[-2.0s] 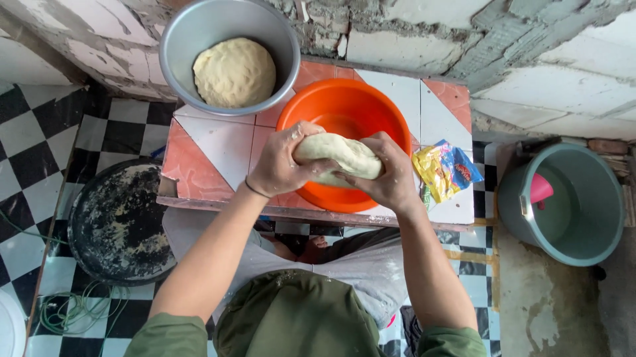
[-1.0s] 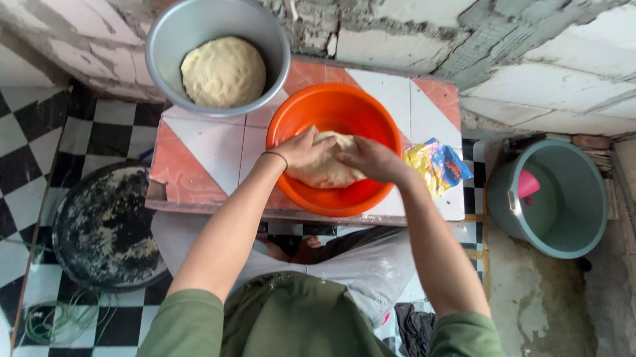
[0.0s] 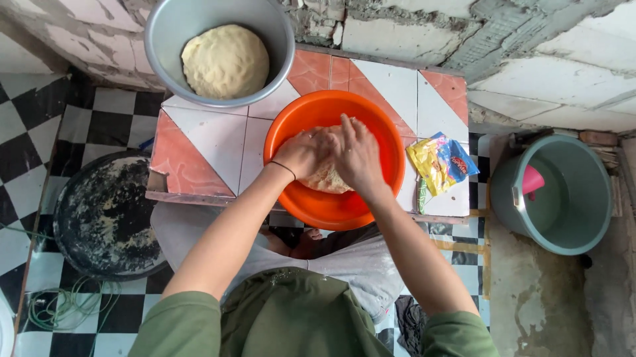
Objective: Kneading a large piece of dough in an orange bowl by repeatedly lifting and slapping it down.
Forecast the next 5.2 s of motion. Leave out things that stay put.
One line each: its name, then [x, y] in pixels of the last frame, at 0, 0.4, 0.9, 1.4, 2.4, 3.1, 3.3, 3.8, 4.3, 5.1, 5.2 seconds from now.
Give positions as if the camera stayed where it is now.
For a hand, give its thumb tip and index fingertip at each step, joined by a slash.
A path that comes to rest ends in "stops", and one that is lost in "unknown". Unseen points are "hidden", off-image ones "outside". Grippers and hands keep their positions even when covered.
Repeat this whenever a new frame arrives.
large kneaded lump of pale dough: [328, 162] [331, 166] [329, 157] [333, 142] [329, 137] [320, 140] [325, 141] [317, 151] [401, 91] [324, 153] [324, 155]
orange plastic bowl: [334, 160] [334, 160] [331, 146] [318, 130] [320, 125] [318, 132] [317, 137] [312, 152] [314, 161] [314, 145] [316, 147]
left hand: [321, 155]/[325, 132] [331, 131]/[329, 131] [286, 143]/[276, 119] [281, 150]/[267, 130] [278, 147]/[265, 128] [278, 149]/[265, 133] [278, 147]/[265, 132] [276, 141]/[268, 134] [279, 145]/[270, 134] [281, 139]/[271, 132] [280, 137]/[272, 131]
right hand: [326, 136]/[343, 119] [348, 126]/[346, 134] [334, 140]/[344, 126] [286, 148]/[290, 139] [293, 143]/[303, 119] [332, 129]/[352, 124] [335, 123]/[353, 127] [315, 161]/[325, 140] [418, 69]/[463, 29] [327, 149]/[336, 126] [318, 135]/[342, 102]

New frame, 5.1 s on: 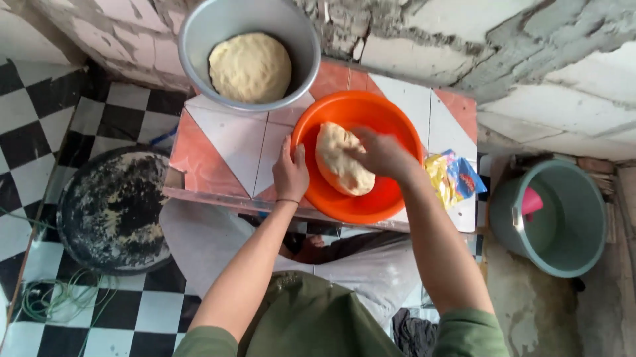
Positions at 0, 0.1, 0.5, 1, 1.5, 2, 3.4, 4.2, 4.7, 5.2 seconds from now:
large kneaded lump of pale dough: [344, 160] [344, 161] [339, 168] [501, 117] [349, 159] [354, 163] [349, 150] [341, 158] [438, 144] [352, 162]
right hand: [347, 156]/[356, 133] [341, 141]/[365, 110] [311, 172]/[311, 141] [553, 121]/[581, 83] [354, 161]/[365, 141] [338, 131]/[364, 121] [357, 163]/[361, 147] [324, 144]/[340, 121] [456, 149]/[485, 118] [348, 136]/[366, 124]

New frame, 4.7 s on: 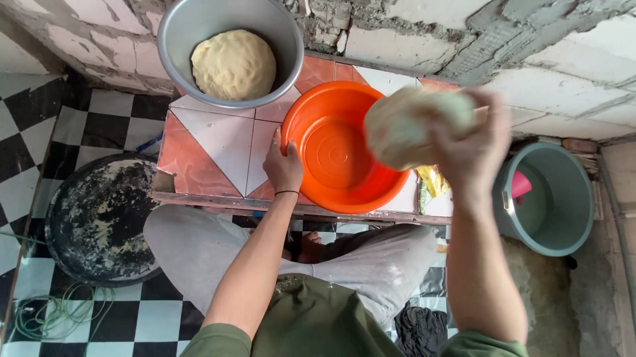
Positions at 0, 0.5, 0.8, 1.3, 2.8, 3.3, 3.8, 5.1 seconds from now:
large kneaded lump of pale dough: [417, 126] [340, 156] [336, 160] [338, 163] [342, 158] [357, 175] [553, 70] [390, 153]
orange plastic bowl: [345, 148] [345, 146] [341, 152] [347, 159] [349, 159] stops
right hand: [436, 129]/[459, 96] [333, 131]/[350, 118] [353, 137]/[371, 106] [324, 133]/[347, 132] [347, 126]/[361, 122] [373, 165]/[363, 167] [591, 61]/outside [400, 148]/[419, 108]

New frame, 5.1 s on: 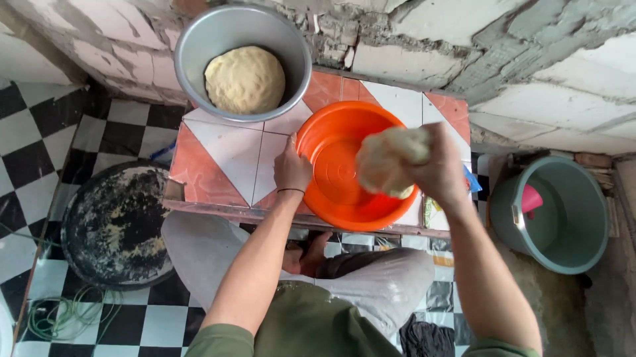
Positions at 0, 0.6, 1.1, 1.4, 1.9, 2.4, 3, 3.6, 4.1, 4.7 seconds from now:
large kneaded lump of pale dough: [392, 162] [348, 161] [347, 167] [339, 186] [408, 145] [349, 161] [348, 172] [369, 173] [406, 135] [358, 169]
left hand: [300, 149]/[294, 130] [302, 150]/[294, 130] [302, 148]/[296, 130] [301, 149]/[294, 130] [301, 150]/[294, 127] [300, 147]/[293, 126] [297, 152]/[290, 130] [294, 152]/[289, 128] [296, 154]/[291, 129] [353, 182]/[361, 162]
right hand: [402, 156]/[423, 118] [350, 177]/[352, 153] [344, 136]/[358, 137] [319, 184]/[325, 153] [424, 155]/[437, 114] [366, 152]/[371, 141] [339, 147]/[349, 147] [375, 175]/[382, 142] [410, 125]/[414, 100] [408, 179]/[420, 172]

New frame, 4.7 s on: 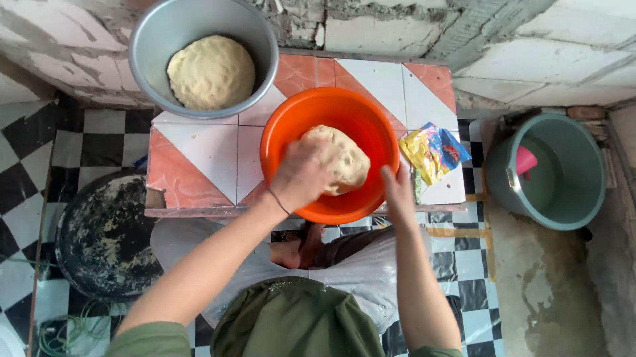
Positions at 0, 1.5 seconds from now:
right hand: [386, 163]/[400, 154] [379, 176]/[390, 157]

